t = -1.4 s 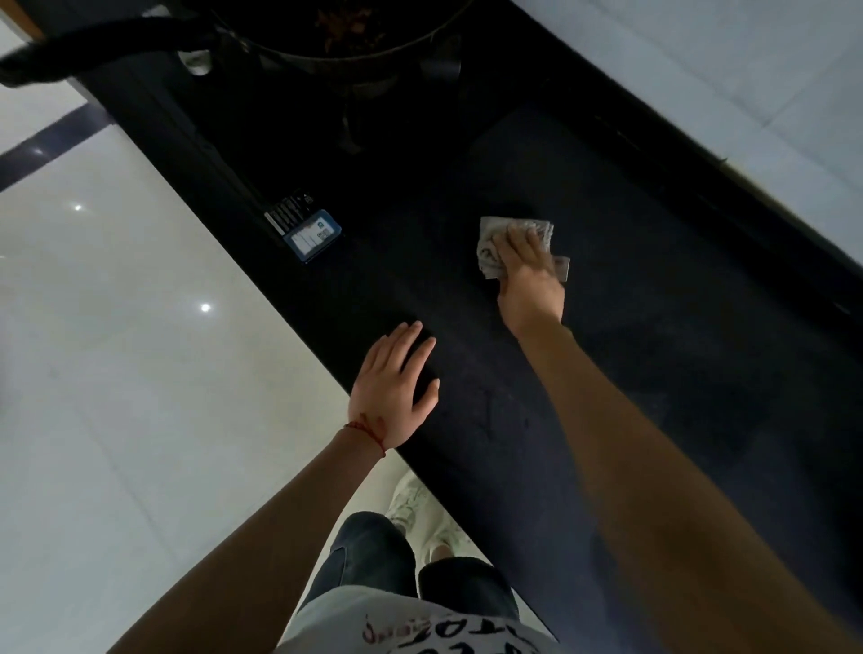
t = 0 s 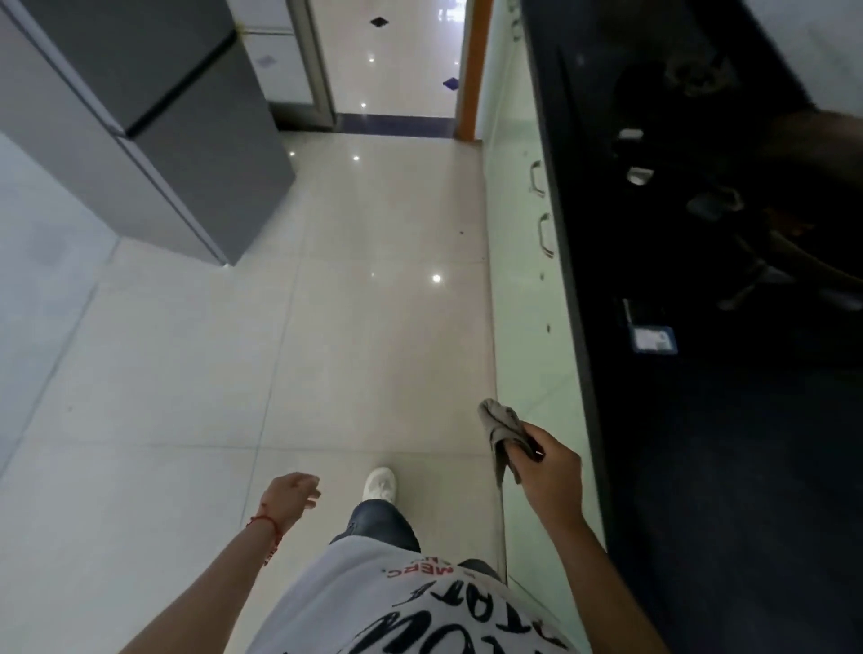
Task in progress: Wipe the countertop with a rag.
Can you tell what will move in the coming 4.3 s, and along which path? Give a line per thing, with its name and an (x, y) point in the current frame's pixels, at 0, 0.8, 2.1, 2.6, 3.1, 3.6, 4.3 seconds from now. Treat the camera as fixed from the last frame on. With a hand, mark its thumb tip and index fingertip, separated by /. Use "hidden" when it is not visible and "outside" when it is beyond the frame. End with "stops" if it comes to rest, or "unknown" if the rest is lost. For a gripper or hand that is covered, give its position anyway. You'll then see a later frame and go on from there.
gray cleaning rag: (506, 434) (480, 287) (465, 69) (486, 13) outside outside outside
left hand: (314, 485)/(318, 490) (319, 272)/(322, 282) (362, 50)/(362, 62) (419, 8)/(416, 20) outside outside outside
right hand: (506, 440)/(506, 426) (481, 277)/(483, 282) (468, 65)/(465, 67) (490, 14)/(485, 13) outside outside outside

